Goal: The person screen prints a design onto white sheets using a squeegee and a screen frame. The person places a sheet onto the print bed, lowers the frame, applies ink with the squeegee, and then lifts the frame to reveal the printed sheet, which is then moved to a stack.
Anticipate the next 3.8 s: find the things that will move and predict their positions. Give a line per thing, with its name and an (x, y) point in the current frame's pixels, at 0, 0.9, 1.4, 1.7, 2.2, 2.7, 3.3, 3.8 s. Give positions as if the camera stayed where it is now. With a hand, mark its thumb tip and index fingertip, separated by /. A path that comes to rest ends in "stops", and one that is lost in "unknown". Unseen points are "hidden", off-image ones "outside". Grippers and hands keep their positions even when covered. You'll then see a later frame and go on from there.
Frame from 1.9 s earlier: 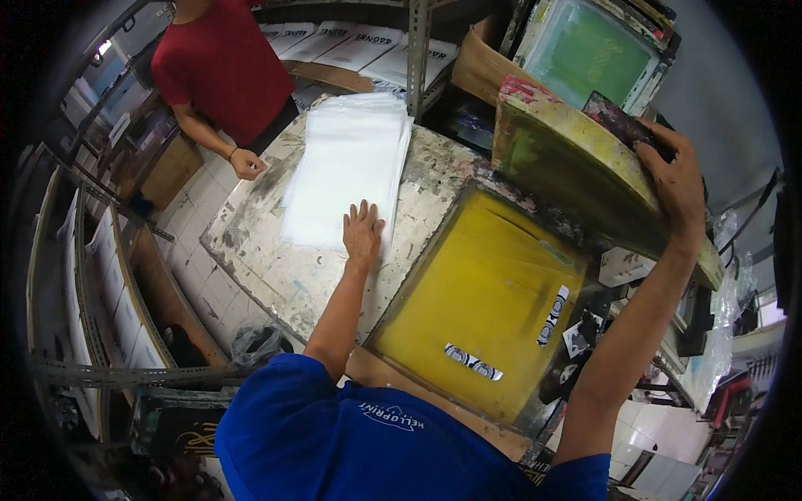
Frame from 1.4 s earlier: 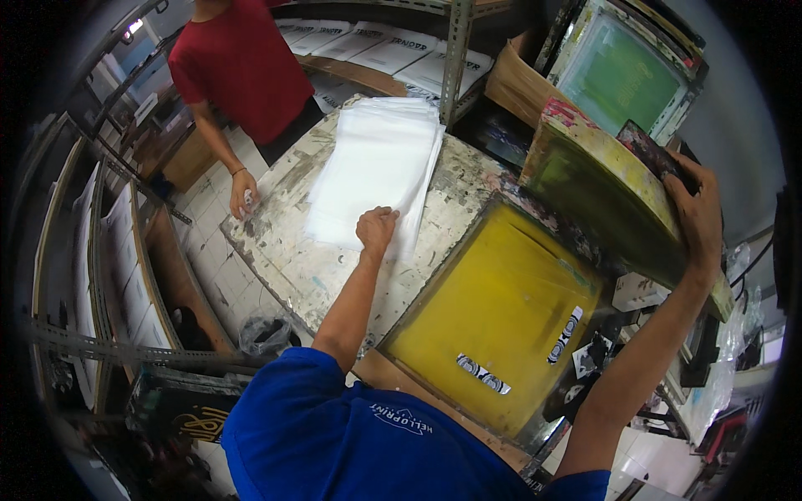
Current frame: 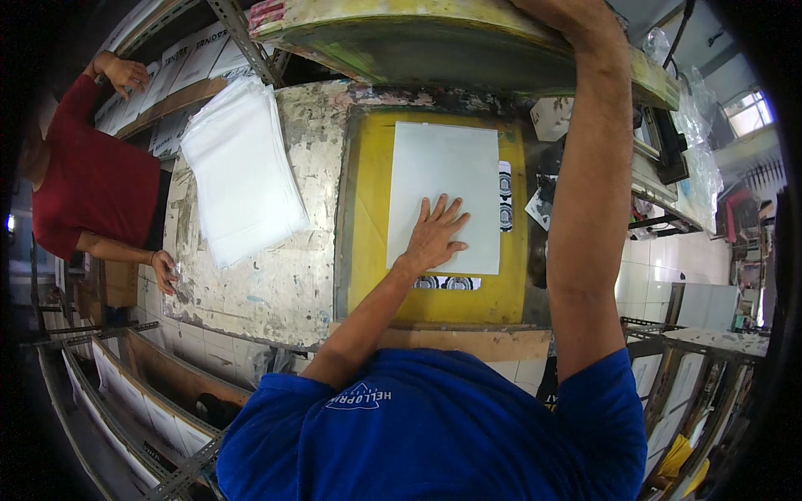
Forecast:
paint-stained wooden screen frame: (464, 53) (434, 158) (436, 188) (438, 179) (434, 197) (424, 200) (416, 181) (428, 66)
ink-stained squeegee: hidden (453, 114) (448, 267) (450, 215) (451, 107) (448, 90) (463, 225) (449, 21)
white sheet: (445, 197) (429, 237) stops
left hand: (465, 247)/(467, 216) (374, 243)/(306, 169) (383, 295)/(351, 262) (381, 297)/(353, 267) (382, 303)/(353, 271) (388, 300)/(361, 268) (383, 256)/(325, 222) (379, 131)/(367, 120)
right hand: outside (466, 138)/(458, 82) (445, 270)/(429, 237) (450, 225)/(434, 188) (447, 113)/(434, 84) (461, 100)/(447, 72) (476, 252)/(462, 196) (479, 35)/outside

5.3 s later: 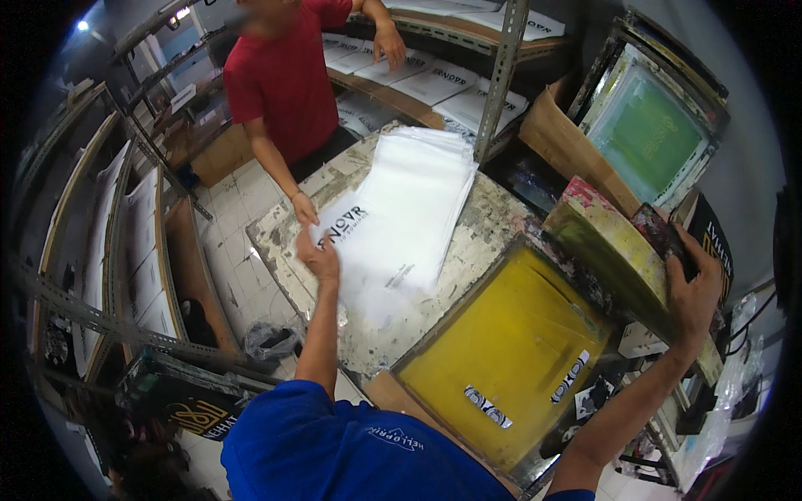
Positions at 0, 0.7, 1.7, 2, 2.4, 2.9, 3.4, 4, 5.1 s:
paint-stained wooden screen frame: (620, 269) (621, 261) (634, 273) (635, 279) (631, 277) (621, 279) (580, 321) (536, 334) (528, 340)
ink-stained squeegee: (664, 240) (666, 234) (660, 234) (657, 239) (653, 243) (630, 280) (602, 316) (505, 392) (576, 294)
white sheet: (370, 257) (341, 150) (341, 150) (341, 150) hidden hidden hidden hidden hidden
white sheet: (414, 213) (400, 218) (532, 348) (529, 347) (529, 349) (529, 350) (535, 375) stops
left hand: (325, 232)/(309, 223) (426, 248)/(423, 246) (510, 390)/(527, 369) (506, 390)/(524, 369) (507, 391)/(527, 368) (503, 392)/(523, 364) (502, 360)/(482, 270) (427, 380)/(433, 344) (432, 387)/(429, 349)
right hand: (675, 260)/(681, 225) (675, 251)/(679, 222) (668, 248)/(674, 229) (665, 253)/(673, 231) (662, 254)/(668, 235) (665, 251)/(669, 232) (598, 334)/(620, 303) (492, 397)/(507, 366) (569, 293)/(570, 271)

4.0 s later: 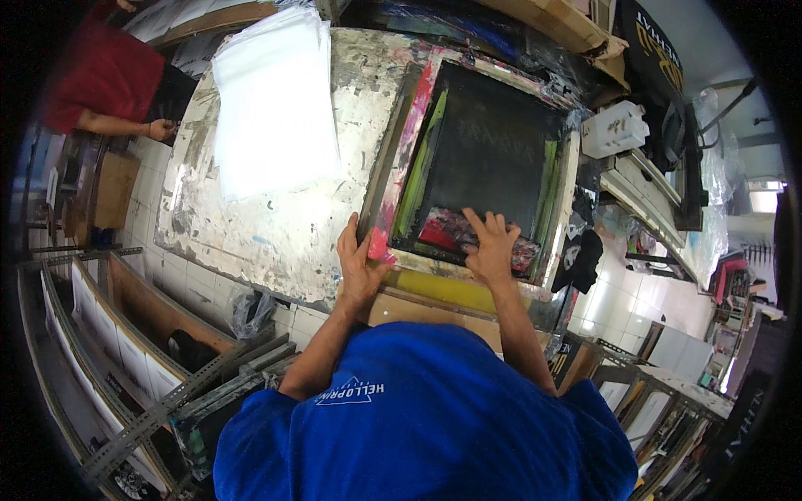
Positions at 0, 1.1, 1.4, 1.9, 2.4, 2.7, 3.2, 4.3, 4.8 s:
paint-stained wooden screen frame: (482, 165) (477, 175) (483, 167) (541, 143) (586, 65) (572, 54) (569, 62) (563, 61) (562, 55)
ink-stained squeegee: (479, 240) (510, 106) (503, 181) (565, 157) (607, 27) (602, 20) (608, 26) (611, 31) (605, 28)
white sheet: (497, 232) (497, 232) (497, 232) (497, 232) (481, 188) (483, 184) (378, 175) (170, 127) (170, 127)
white sheet: (276, 115) (276, 115) (276, 115) (276, 115) (276, 115) (276, 115) (276, 115) (277, 124) (345, 133)
left hand: (392, 265)/(375, 227) (399, 273)/(374, 234) (400, 267)/(373, 226) (391, 162)/(337, 122) (450, 108)/(446, 97) (453, 102)/(448, 100) (283, 146)/(286, 147) (310, 131)/(306, 128) (385, 169)/(375, 156)
right hand: (468, 252)/(467, 212) (501, 107)/(491, 84) (495, 188)/(485, 160) (555, 197)/(574, 127) (618, 53)/(624, 19) (615, 52)/(608, 4) (625, 54)/(622, 9) (625, 55)/(622, 14) (628, 60)/(625, 20)

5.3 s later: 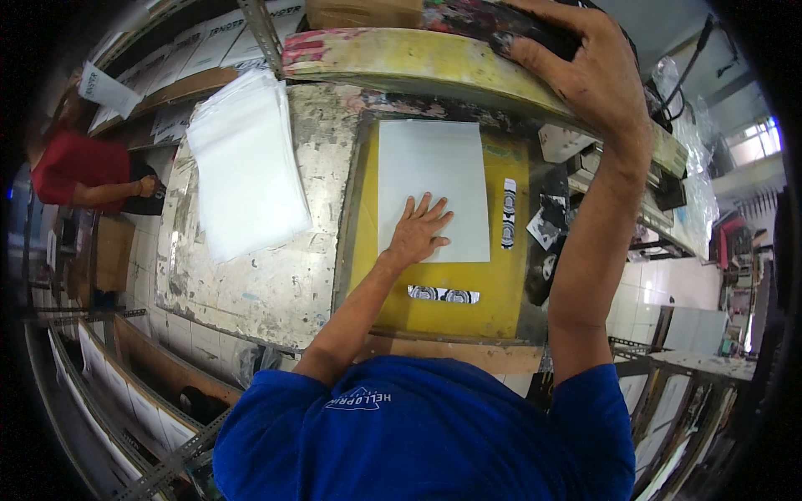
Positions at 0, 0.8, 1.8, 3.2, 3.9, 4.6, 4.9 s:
paint-stained wooden screen frame: (476, 75) (487, 94) (446, 204) (442, 206) (455, 175) (487, 93) (487, 81)
ink-stained squeegee: (499, 23) (520, 51) (449, 280) (464, 160) (474, 202) (494, 36) (499, 31)
white sheet: (432, 190) (450, 214) hidden hidden (436, 274) (451, 214) (447, 202)
left hand: (447, 243)/(449, 214) (459, 271)/(466, 242) (378, 304)/(353, 269) (381, 311)/(349, 276) (343, 231)/(294, 200) (413, 142)/(407, 139) (374, 142)/(373, 142)
right hand: (511, 47)/(514, 11) (511, 50)/(510, 22) (446, 284)/(432, 253) (457, 166)/(443, 144) (486, 242)/(480, 178) (509, 67)/(511, 14) (515, 61)/(513, 11)

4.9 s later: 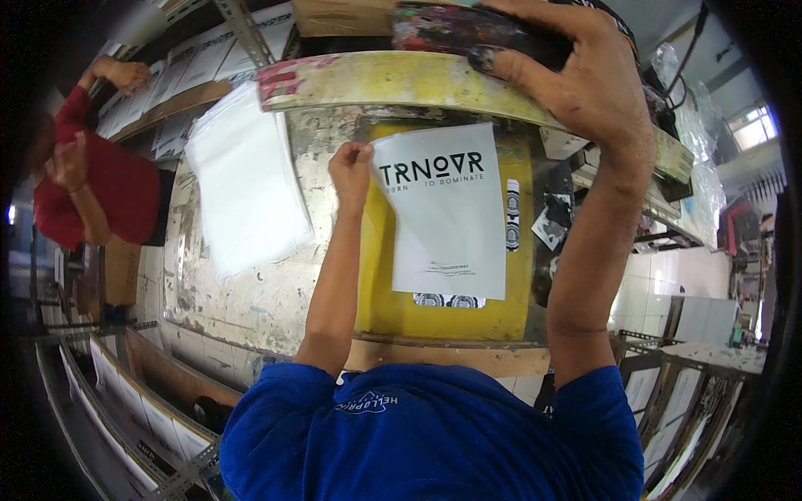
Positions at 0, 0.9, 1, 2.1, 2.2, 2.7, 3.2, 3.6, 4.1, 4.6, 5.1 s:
paint-stained wooden screen frame: (470, 88) (442, 89) (441, 85) (436, 86) (440, 88) (475, 100) (468, 109) (445, 204) (443, 204) stops
ink-stained squeegee: (479, 33) (493, 36) (492, 31) (484, 35) (488, 34) (477, 48) (475, 65) (460, 258) (456, 273) (457, 147) (457, 107)
white sheet: (444, 210) (205, 283) (110, 147) (110, 147) (110, 147) (110, 147) hidden hidden hidden hidden hidden
white sheet: (251, 190) (251, 190) (251, 190) (363, 204) (390, 199) (451, 214) (450, 220) (423, 305) stops
left hand: (368, 150)/(367, 150) (214, 249)/(200, 252) (251, 216)/(236, 209) (408, 250)/(409, 224) (429, 252)/(433, 227) (474, 279)/(486, 257) (475, 278)/(485, 249) (382, 294)/(321, 243) (379, 313)/(357, 283) (385, 320)/(357, 290) (385, 321)/(357, 289)
right hand: (498, 64)/(493, 8) (520, 59)/(495, 9) (520, 57)/(495, 9) (507, 61)/(491, 12) (505, 63)/(490, 18) (489, 63)/(482, 23) (490, 84)/(480, 36) (478, 265)/(461, 228) (455, 283)/(436, 247) (458, 157)/(441, 122) (453, 112)/(436, 88)

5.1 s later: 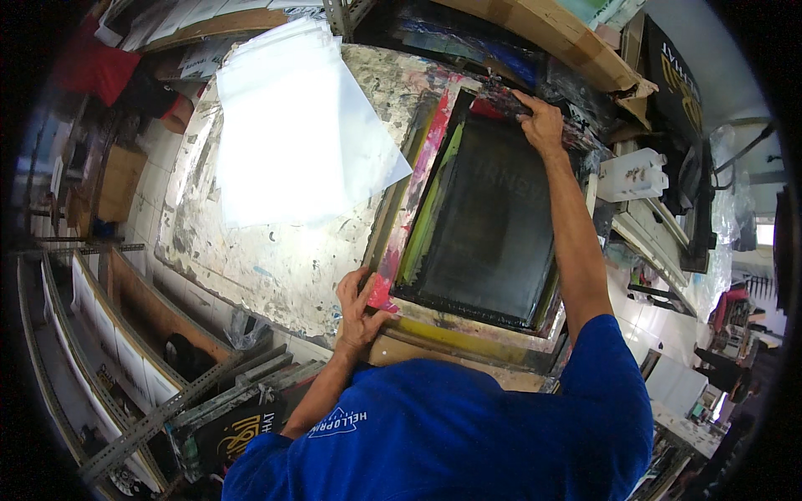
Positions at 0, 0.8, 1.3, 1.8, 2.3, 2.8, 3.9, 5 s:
paint-stained wooden screen frame: (486, 215) (522, 232) (622, 170) (624, 139) (596, 112) (596, 95) (631, 158) (603, 172)
ink-stained squeegee: (529, 115) (523, 274) (571, 211) (618, 134) (651, 58) (650, 53) hidden hidden
white sheet: (478, 337) (478, 337) (478, 337) (522, 244) (408, 209) (257, 205) (340, 277) (340, 277)
white sheet: (320, 135) (320, 135) (320, 135) (320, 135) (320, 135) (320, 135) (496, 219) (502, 240)
left hand: (398, 314)/(377, 274) (411, 267)/(359, 219) (455, 142)/(442, 122) (470, 137)/(467, 134) (298, 147)/(299, 146) (179, 211)/(176, 213) (503, 289)/(518, 269) (463, 254)/(459, 212)
right hand: (522, 119)/(514, 89) (547, 301)/(551, 249) (677, 147)/(686, 82) (687, 116)/(682, 64) (682, 101)/(685, 57) (676, 94)/(670, 57) (693, 99)/(677, 60) (665, 128)/(660, 89)

